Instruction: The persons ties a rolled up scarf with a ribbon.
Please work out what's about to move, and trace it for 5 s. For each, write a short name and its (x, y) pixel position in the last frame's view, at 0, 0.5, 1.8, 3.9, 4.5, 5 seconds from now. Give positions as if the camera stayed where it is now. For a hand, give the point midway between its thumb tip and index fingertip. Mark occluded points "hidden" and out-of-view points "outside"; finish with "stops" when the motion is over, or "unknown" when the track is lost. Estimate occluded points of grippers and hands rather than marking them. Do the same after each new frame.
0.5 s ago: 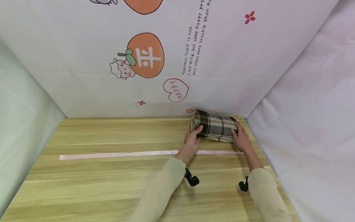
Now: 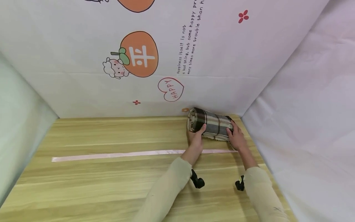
rolled plaid scarf: (211, 125) (212, 124) (220, 124) (191, 144) (180, 144) (169, 147)
left hand: (202, 123) (201, 121) (205, 111) (183, 113) (172, 115) (162, 117)
right hand: (233, 124) (234, 124) (238, 116) (210, 146) unknown

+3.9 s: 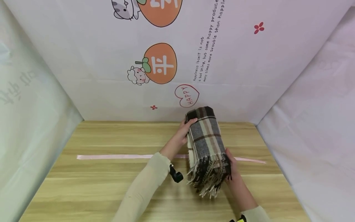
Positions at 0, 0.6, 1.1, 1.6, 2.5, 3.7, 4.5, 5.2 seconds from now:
rolled plaid scarf: (206, 147) (195, 148) (185, 150) (176, 152) (168, 158) (170, 158) stops
left hand: (198, 117) (187, 119) (177, 121) (169, 124) (163, 131) (167, 133) (164, 133) (154, 148)

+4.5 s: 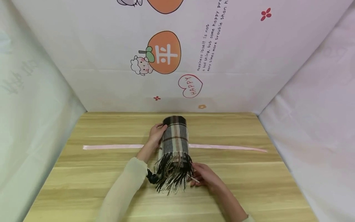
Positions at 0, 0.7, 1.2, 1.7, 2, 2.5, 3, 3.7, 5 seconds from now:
pink ribbon: (191, 146) (191, 146) (158, 146) (156, 145) (155, 140) (158, 137) (156, 135) (158, 130) (168, 126)
left hand: (168, 125) (158, 139) (158, 146) (156, 143) (158, 139) (158, 140) (163, 136) (165, 129) (174, 126)
right hand: (194, 165) (202, 150) (197, 146) (198, 144) (199, 139) (194, 141) (190, 139) (193, 131) (183, 126)

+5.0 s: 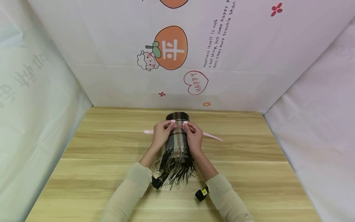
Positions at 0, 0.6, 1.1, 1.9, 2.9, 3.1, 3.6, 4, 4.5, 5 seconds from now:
pink ribbon: (173, 122) (171, 118) (176, 122) (180, 123) stops

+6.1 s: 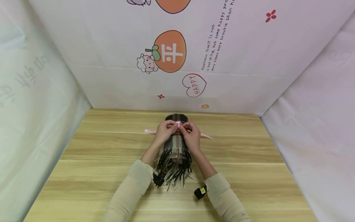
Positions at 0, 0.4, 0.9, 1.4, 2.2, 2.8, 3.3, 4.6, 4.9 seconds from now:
pink ribbon: (179, 124) (178, 125) (178, 123) (178, 124) (178, 124) (178, 125) (179, 122) (176, 131) (176, 131)
left hand: (182, 125) (180, 123) (180, 124) (180, 124) (181, 124) (179, 123) (182, 125) (158, 124) (165, 126)
right hand: (185, 126) (186, 126) (185, 127) (184, 128) (184, 126) (186, 125) (183, 124) (202, 123) (191, 125)

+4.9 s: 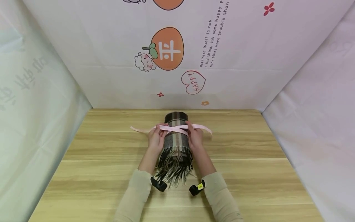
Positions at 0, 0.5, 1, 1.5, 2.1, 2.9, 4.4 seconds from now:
left hand: (165, 124) (161, 127) (157, 130) (160, 124) (167, 125) (166, 127) (180, 127)
right hand: (191, 122) (195, 124) (198, 129) (200, 125) (196, 126) (200, 124) (181, 122)

